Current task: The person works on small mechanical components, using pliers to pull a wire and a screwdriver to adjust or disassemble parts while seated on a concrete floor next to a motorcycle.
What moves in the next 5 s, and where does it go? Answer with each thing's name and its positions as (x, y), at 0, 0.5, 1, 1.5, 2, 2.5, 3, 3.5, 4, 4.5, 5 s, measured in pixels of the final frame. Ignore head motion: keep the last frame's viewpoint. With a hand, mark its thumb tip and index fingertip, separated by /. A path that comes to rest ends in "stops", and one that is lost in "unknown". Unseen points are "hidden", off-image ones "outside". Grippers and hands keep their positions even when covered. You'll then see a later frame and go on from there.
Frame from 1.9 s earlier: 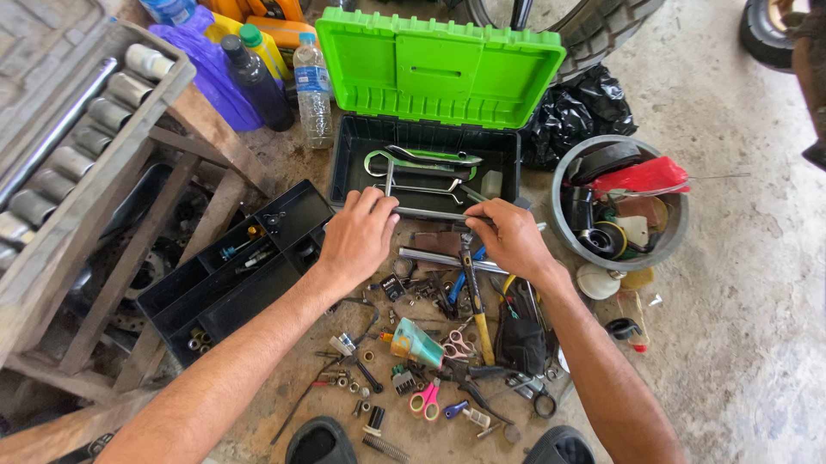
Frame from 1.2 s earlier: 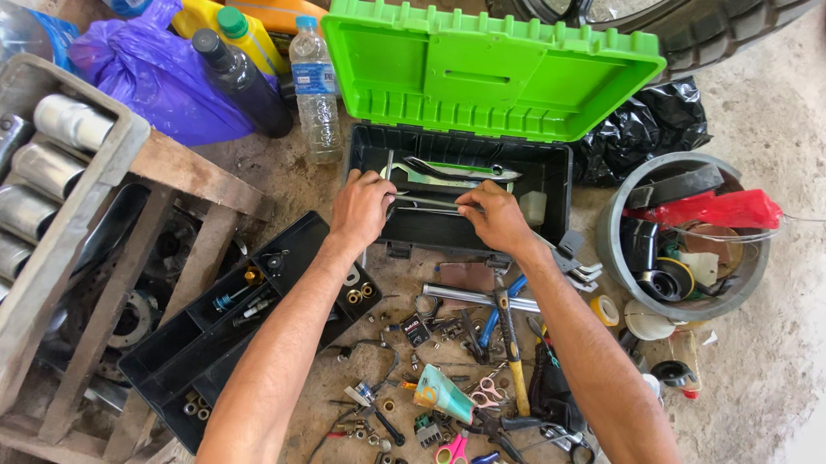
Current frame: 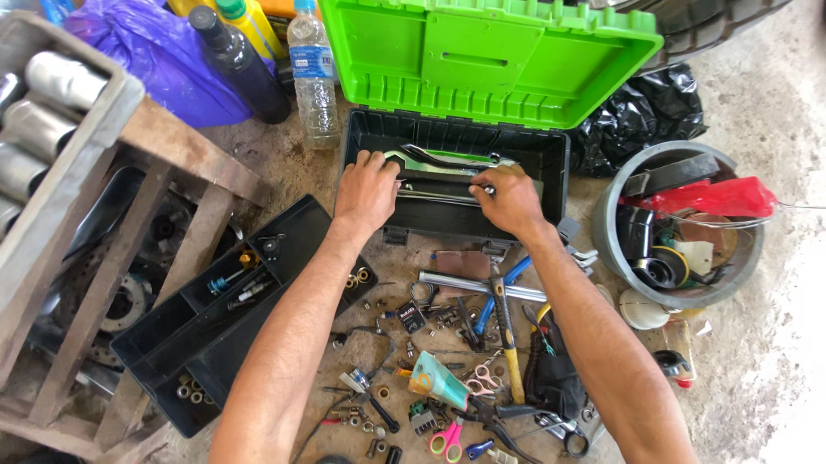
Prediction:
steel T-handle wrench: (434, 196) (452, 190) (439, 177) stops
small round black part: hidden hidden hidden hidden hidden hidden (357, 315) (427, 354) outside outside outside
left hand: (395, 186)/(391, 174) (425, 200)/(421, 186) (453, 275)/(440, 268) (441, 365)/(432, 350) (365, 365)/(359, 356) (357, 342)/(335, 315) (361, 323)/(352, 305) (431, 361)/(428, 342) outside outside outside
right hand: (473, 189)/(477, 182) (503, 200)/(506, 190) (558, 285)/(563, 270) (579, 362)/(587, 342) (475, 377)/(478, 356) (435, 352)/(436, 335) (444, 348)/(446, 334) (498, 368)/(489, 354) outside outside outside

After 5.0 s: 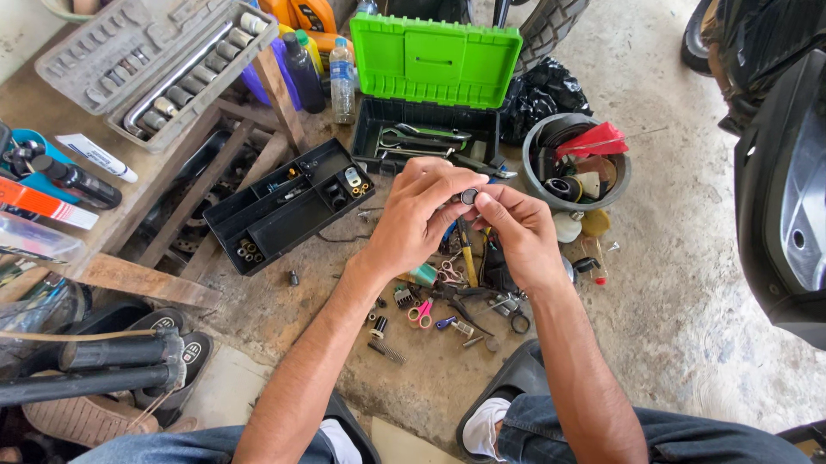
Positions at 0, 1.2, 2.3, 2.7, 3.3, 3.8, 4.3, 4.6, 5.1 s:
small round black part: (469, 196) (421, 204) (419, 172) (411, 175) (415, 179) (417, 174) (407, 165) (421, 175) (443, 210)
dirty toothbrush with teal and black handle: hidden (491, 246) (441, 199) (464, 182) (454, 191) (477, 175) (447, 197) (490, 163) (478, 201)
left hand: (467, 205)/(478, 177) (423, 213)/(426, 193) (416, 185)/(420, 155) (417, 185)/(415, 159) (421, 186)/(417, 162) (425, 188)/(417, 165) (399, 171)/(412, 151) (414, 181)/(427, 167) (447, 219)/(448, 209)
right hand: (483, 200)/(467, 196) (490, 254)/(498, 247) (446, 210)/(444, 202) (469, 192)/(467, 184) (464, 196)/(464, 187) (481, 185)/(481, 177) (452, 204)/(454, 196) (491, 173)/(490, 169) (481, 214)/(481, 206)

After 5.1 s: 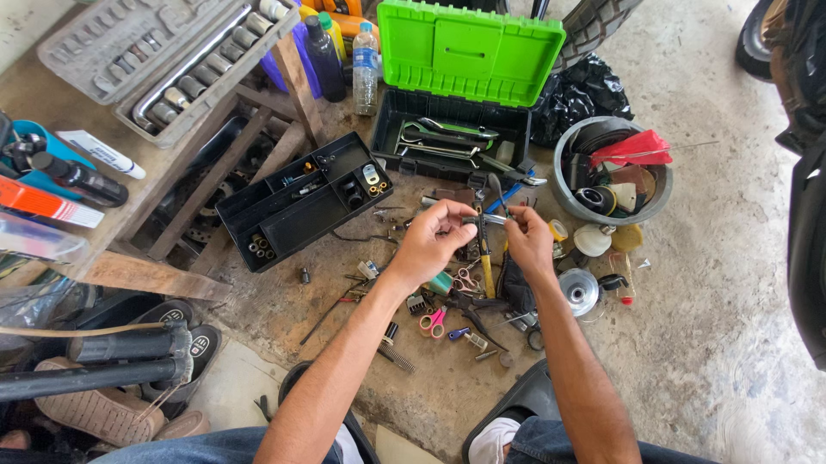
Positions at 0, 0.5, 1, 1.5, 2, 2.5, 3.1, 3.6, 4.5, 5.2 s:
small round black part: (469, 220) (461, 239) (380, 212) (362, 196) (347, 181) (332, 168) (332, 168) (332, 168) hidden hidden
dirty toothbrush with teal and black handle: (505, 208) (487, 258) (466, 242) (487, 262) (487, 262) (487, 262) (487, 262) (487, 262) (545, 207) (561, 217)
small chrome cylindrical fitting: (372, 268) (372, 268) (372, 268) (372, 268) (372, 268) (372, 268) (376, 269) (391, 236) (447, 171) (464, 178)
left hand: (472, 232)/(473, 220) (465, 247)/(464, 235) (382, 218)/(378, 207) (339, 172)/(334, 160) (338, 167)/(340, 164) (376, 190)/(371, 179) (378, 276)/(369, 262) (399, 247)/(388, 235) (466, 176)/(457, 165) (472, 186)/(474, 156)
right hand: (507, 221)/(508, 211) (489, 268)/(492, 257) (459, 247)/(466, 237) (422, 243)/(426, 231) (427, 232)/(430, 222) (444, 231)/(450, 220) (459, 247)/(465, 239) (502, 244)/(508, 240) (537, 221)/(532, 216) (563, 216)/(538, 212)

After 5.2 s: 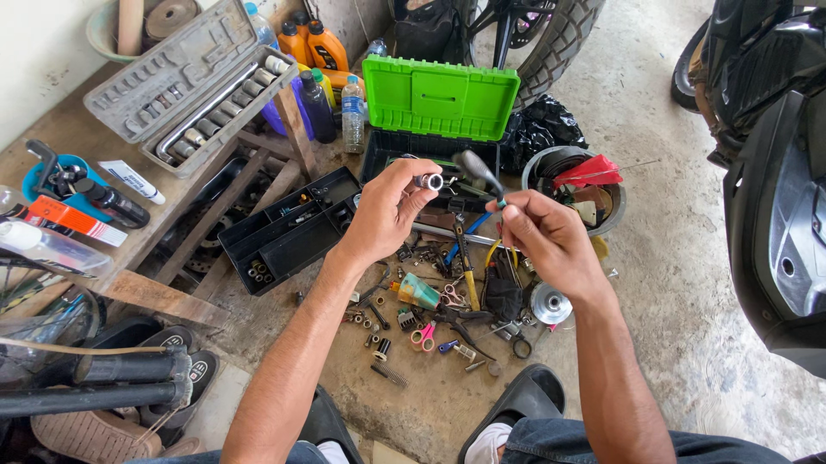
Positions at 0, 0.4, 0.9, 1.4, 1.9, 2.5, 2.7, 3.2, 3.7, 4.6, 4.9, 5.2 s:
dirty toothbrush with teal and black handle: (501, 202) (491, 206) (489, 208) (495, 197) (497, 204) (511, 184) (478, 211) (491, 194) (490, 194) (482, 199) (463, 209) (461, 213)
small chrome cylindrical fitting: (430, 182) (426, 194) (417, 187) (421, 195) (411, 184) (411, 186) (409, 188) (408, 186) (416, 180) (403, 171) (400, 175) (405, 184)
left hand: (438, 190)/(437, 167) (434, 203)/(439, 182) (425, 199)/(428, 175) (428, 206)/(429, 186) (419, 189)/(412, 170) (419, 189)/(409, 177) (419, 190)/(407, 177) (420, 187)/(409, 173) (418, 185)/(417, 164) (394, 170)/(394, 160) (386, 169)/(394, 166) (400, 180)/(403, 178)
right hand: (508, 209)/(491, 209) (499, 214)/(501, 200) (494, 216)/(490, 207) (508, 203)/(509, 194) (504, 213)/(497, 204) (517, 188)/(522, 181) (487, 220)/(482, 214) (495, 200)/(499, 191) (492, 201)/(488, 195) (491, 200)/(494, 190) (471, 214)/(474, 200) (470, 218)/(471, 207)

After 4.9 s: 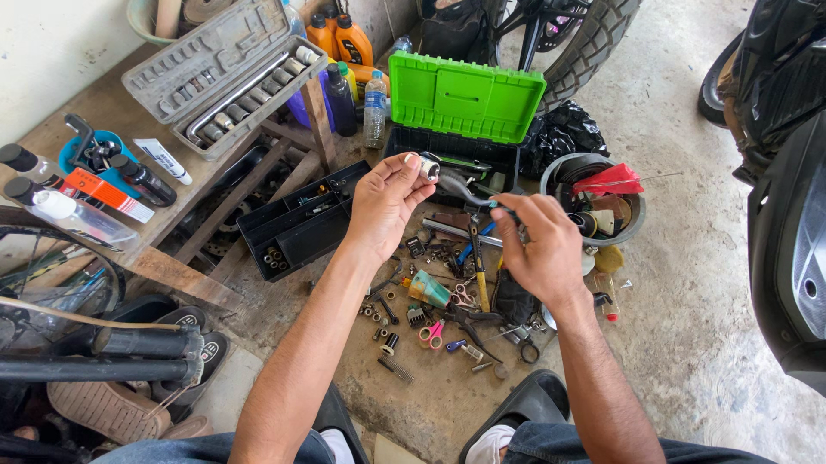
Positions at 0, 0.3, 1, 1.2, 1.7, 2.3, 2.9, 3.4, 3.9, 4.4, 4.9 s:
dirty toothbrush with teal and black handle: (492, 204) (488, 209) (495, 227) (475, 257) (458, 271) hidden hidden hidden hidden hidden hidden
small chrome cylindrical fitting: (427, 168) (431, 178) (414, 219) (412, 239) (411, 247) (429, 246) (436, 230) (491, 194) (488, 214) (477, 222) (474, 219)
black cloth rag: (514, 299) (514, 299) (514, 299) (514, 299) (514, 299) (509, 288) (536, 264) (560, 204) (513, 247) (522, 237) (536, 226)
left hand: (412, 161)/(419, 159) (425, 173)/(427, 172) (412, 210)/(415, 214) (412, 232)/(414, 235) (412, 238)/(415, 239) (431, 238)/(432, 240) (438, 218)/(443, 217) (499, 201)/(497, 188) (497, 224)/(489, 200) (491, 230)/(478, 221) (475, 232)/(470, 221)
right hand: (496, 210)/(500, 197) (493, 215)/(495, 204) (502, 240)/(503, 234) (477, 265)/(481, 260) (462, 275)/(468, 267) (500, 310)/(517, 293) (540, 242)/(542, 243) (558, 181)/(561, 171) (518, 206)/(494, 186) (495, 221)/(491, 209) (540, 203)/(527, 182)

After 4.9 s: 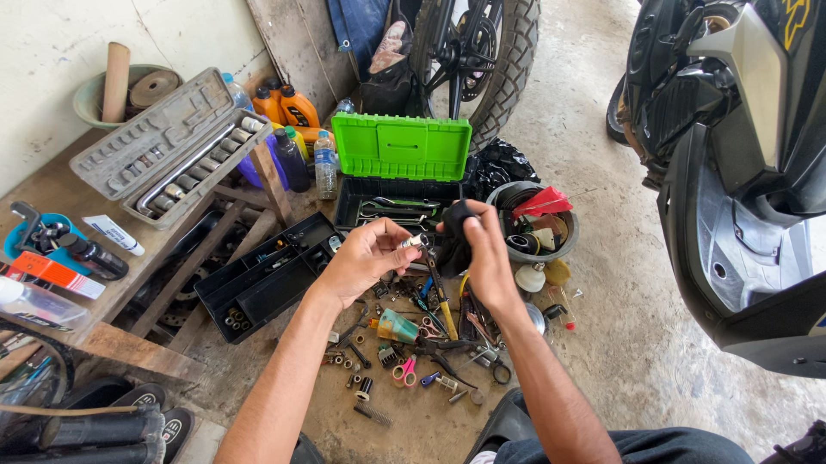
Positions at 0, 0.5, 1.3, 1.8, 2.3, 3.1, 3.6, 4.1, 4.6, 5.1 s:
small chrome cylindrical fitting: (414, 242) (414, 235) (413, 222) (418, 238) (436, 248) (432, 242) (430, 234) (420, 262) (416, 276) (387, 275)
black cloth rag: (454, 237) (432, 249) (467, 239) (437, 243) (453, 249) (457, 251) (478, 236) (464, 265) (472, 294) (461, 314)
left hand: (416, 253)/(412, 245) (420, 244)/(410, 226) (421, 228)/(420, 220) (430, 238)/(431, 235) (451, 257)/(439, 245) (443, 250)/(437, 229) (437, 238)/(430, 225) (426, 267)/(419, 259) (421, 279)/(415, 272) (395, 277)/(388, 271)
right hand: (465, 221)/(452, 205) (429, 244)/(422, 213) (487, 214)/(469, 213) (437, 239)/(434, 217) (462, 226)/(450, 235) (453, 235)/(445, 226) (485, 222)/(481, 215) (461, 269)/(467, 256) (469, 304)/(476, 290) (446, 283)/(446, 272)

